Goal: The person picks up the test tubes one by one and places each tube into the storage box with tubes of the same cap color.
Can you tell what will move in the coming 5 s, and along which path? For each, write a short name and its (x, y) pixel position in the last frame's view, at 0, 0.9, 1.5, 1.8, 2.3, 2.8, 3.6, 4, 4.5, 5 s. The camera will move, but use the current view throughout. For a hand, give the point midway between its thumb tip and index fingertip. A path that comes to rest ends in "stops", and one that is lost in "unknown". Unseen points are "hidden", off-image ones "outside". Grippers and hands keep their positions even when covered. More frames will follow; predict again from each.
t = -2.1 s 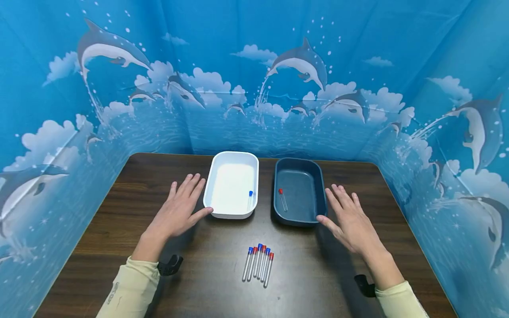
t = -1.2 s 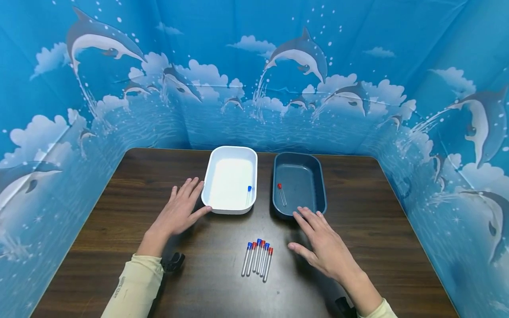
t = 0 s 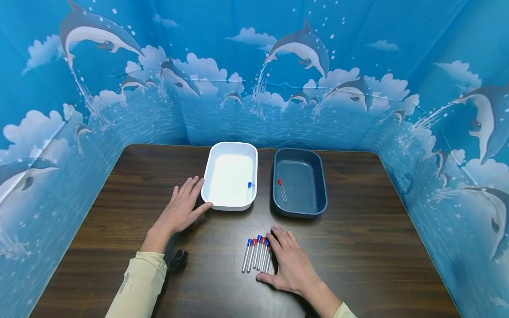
blue-capped test tube: (265, 255) (265, 255) (265, 255) (265, 257) (265, 257) (266, 253) (259, 237) (249, 217) (243, 198) (241, 188)
right hand: (256, 254) (255, 256) (256, 257) (256, 258) (257, 257) (258, 253) (251, 236) (242, 216) (236, 196) (234, 188)

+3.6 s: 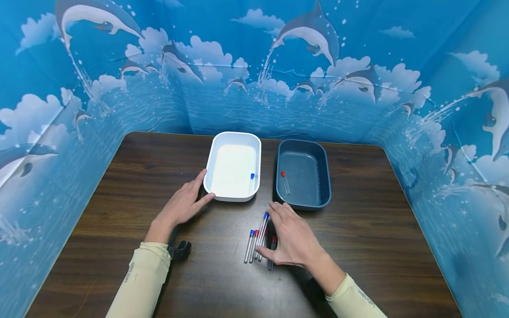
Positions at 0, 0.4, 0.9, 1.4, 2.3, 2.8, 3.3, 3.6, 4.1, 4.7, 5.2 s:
blue-capped test tube: (262, 230) (253, 210) (247, 191) (244, 180) (239, 179) (238, 179) (237, 181) (236, 181) (236, 181) hidden hidden
right hand: (255, 228) (246, 208) (240, 188) (237, 180) (231, 180) (231, 181) (230, 183) (230, 184) (231, 185) (228, 184) (225, 181)

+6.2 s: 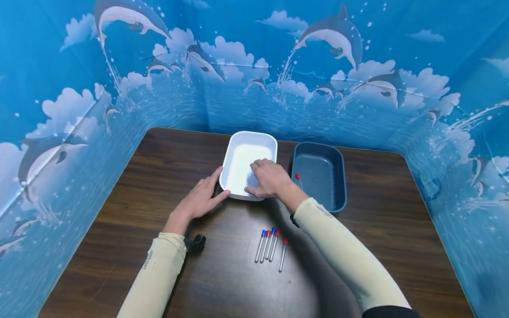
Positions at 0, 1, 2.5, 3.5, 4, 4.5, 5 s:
right hand: (242, 178) (252, 187) (251, 232) (252, 243) stops

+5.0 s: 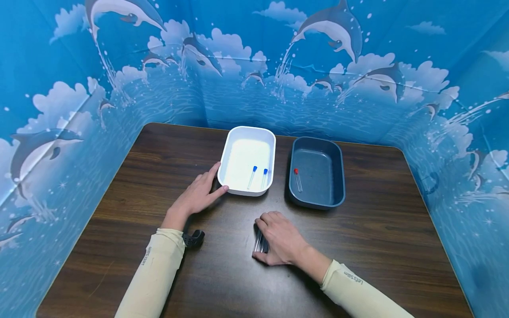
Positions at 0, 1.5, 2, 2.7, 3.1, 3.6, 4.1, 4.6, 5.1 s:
blue-capped test tube: (257, 239) (263, 186) (258, 180) (256, 177) stops
right hand: (248, 238) (255, 183) (250, 177) (248, 173) (247, 173) (246, 174) stops

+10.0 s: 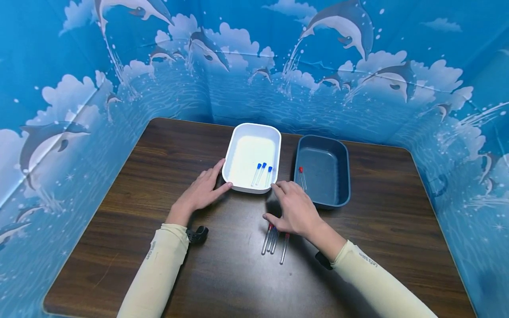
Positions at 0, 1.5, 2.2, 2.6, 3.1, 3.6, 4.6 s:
blue-capped test tube: (271, 238) (271, 238) (271, 239) (270, 233) (268, 210) (264, 186) (251, 166)
right hand: (261, 201) (261, 237) (261, 237) (262, 230) (259, 207) (256, 184) (243, 165)

